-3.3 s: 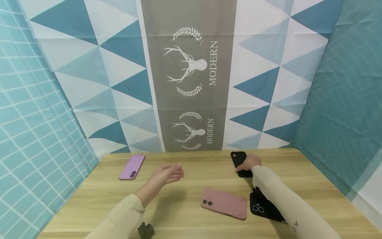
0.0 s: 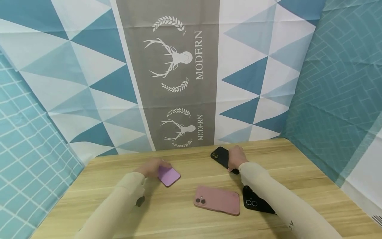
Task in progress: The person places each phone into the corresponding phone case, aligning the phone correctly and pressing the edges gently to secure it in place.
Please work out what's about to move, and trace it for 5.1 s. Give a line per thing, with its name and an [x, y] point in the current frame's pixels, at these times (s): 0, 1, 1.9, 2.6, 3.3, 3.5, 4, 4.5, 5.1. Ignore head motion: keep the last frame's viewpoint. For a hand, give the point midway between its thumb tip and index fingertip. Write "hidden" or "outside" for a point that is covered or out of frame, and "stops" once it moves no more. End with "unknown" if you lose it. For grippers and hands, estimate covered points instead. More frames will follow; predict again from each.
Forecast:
purple phone: [165, 173] [171, 175] [170, 173] [169, 171] [170, 173] [170, 171] [169, 169] [175, 158] [180, 158]
black phone case: [226, 159] [226, 159] [226, 160] [226, 159] [227, 155] [225, 150] [208, 140] [192, 145] [189, 150]
left hand: [161, 174] [163, 171] [162, 167] [159, 163] [162, 166] [161, 165] [160, 161] [166, 151] [173, 145]
right hand: [227, 166] [227, 166] [227, 167] [227, 167] [230, 152] [227, 149] [212, 139] [195, 145] [191, 150]

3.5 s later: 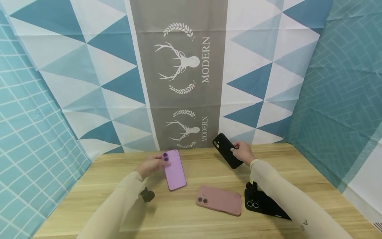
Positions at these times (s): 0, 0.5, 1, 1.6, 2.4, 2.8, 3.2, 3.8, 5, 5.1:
purple phone: [174, 169] [174, 167] [181, 156] [186, 156] [189, 159] [193, 145] [197, 145] [198, 151] [192, 143] [193, 142]
black phone case: [228, 151] [212, 141] [197, 145] [194, 149] [192, 157] [195, 144] [197, 145] [198, 151] [192, 143] [193, 142]
left hand: [166, 164] [165, 160] [171, 150] [178, 144] [180, 147] [180, 136] [185, 144] [186, 148] [180, 141] [181, 141]
right hand: [230, 150] [216, 139] [200, 144] [196, 149] [192, 155] [196, 142] [198, 143] [195, 147] [195, 158] [195, 157]

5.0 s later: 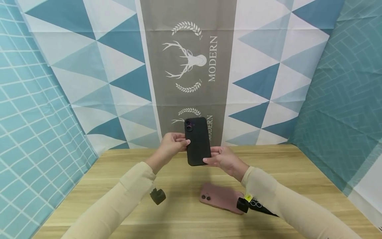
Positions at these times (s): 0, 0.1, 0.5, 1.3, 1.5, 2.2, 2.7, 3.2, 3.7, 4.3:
purple phone: [198, 141] [199, 140] [202, 136] [203, 140] [205, 145] [207, 145] [207, 146] [205, 148] [198, 153] [195, 150]
black phone case: [198, 141] [199, 140] [202, 136] [203, 140] [205, 145] [207, 145] [207, 146] [205, 148] [198, 153] [195, 150]
left hand: [185, 139] [187, 138] [194, 152] [194, 155] [196, 158] [194, 159] [193, 160] [194, 156] [192, 146] [189, 144]
right hand: [200, 156] [200, 155] [203, 151] [202, 154] [202, 154] [203, 153] [203, 153] [203, 154] [197, 159] [195, 167]

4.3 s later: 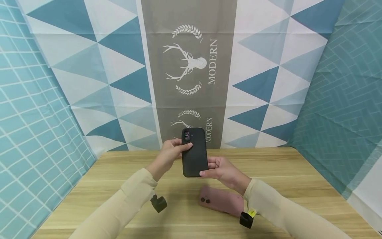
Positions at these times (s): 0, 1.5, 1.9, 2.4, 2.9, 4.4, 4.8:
purple phone: [195, 152] [202, 166] [201, 169] [202, 171] [202, 177] [205, 182] [206, 165]
black phone case: [195, 152] [202, 166] [201, 169] [202, 171] [202, 177] [205, 182] [206, 165]
left hand: [189, 146] [195, 159] [196, 157] [195, 157] [197, 163] [195, 161] [188, 149]
right hand: [195, 169] [206, 151] [206, 154] [204, 152] [205, 154] [202, 158] [204, 157]

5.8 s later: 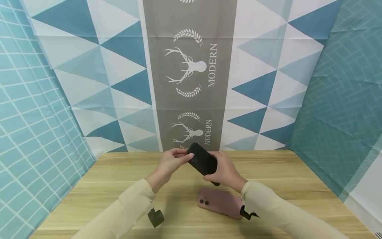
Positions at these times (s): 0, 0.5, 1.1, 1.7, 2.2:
black phone case: [205, 163] [200, 173] [198, 173] [180, 179] [178, 181]
left hand: [187, 155] [196, 174] [187, 176] [171, 185] [169, 184]
right hand: [202, 166] [199, 176] [198, 170] [217, 170] [222, 171]

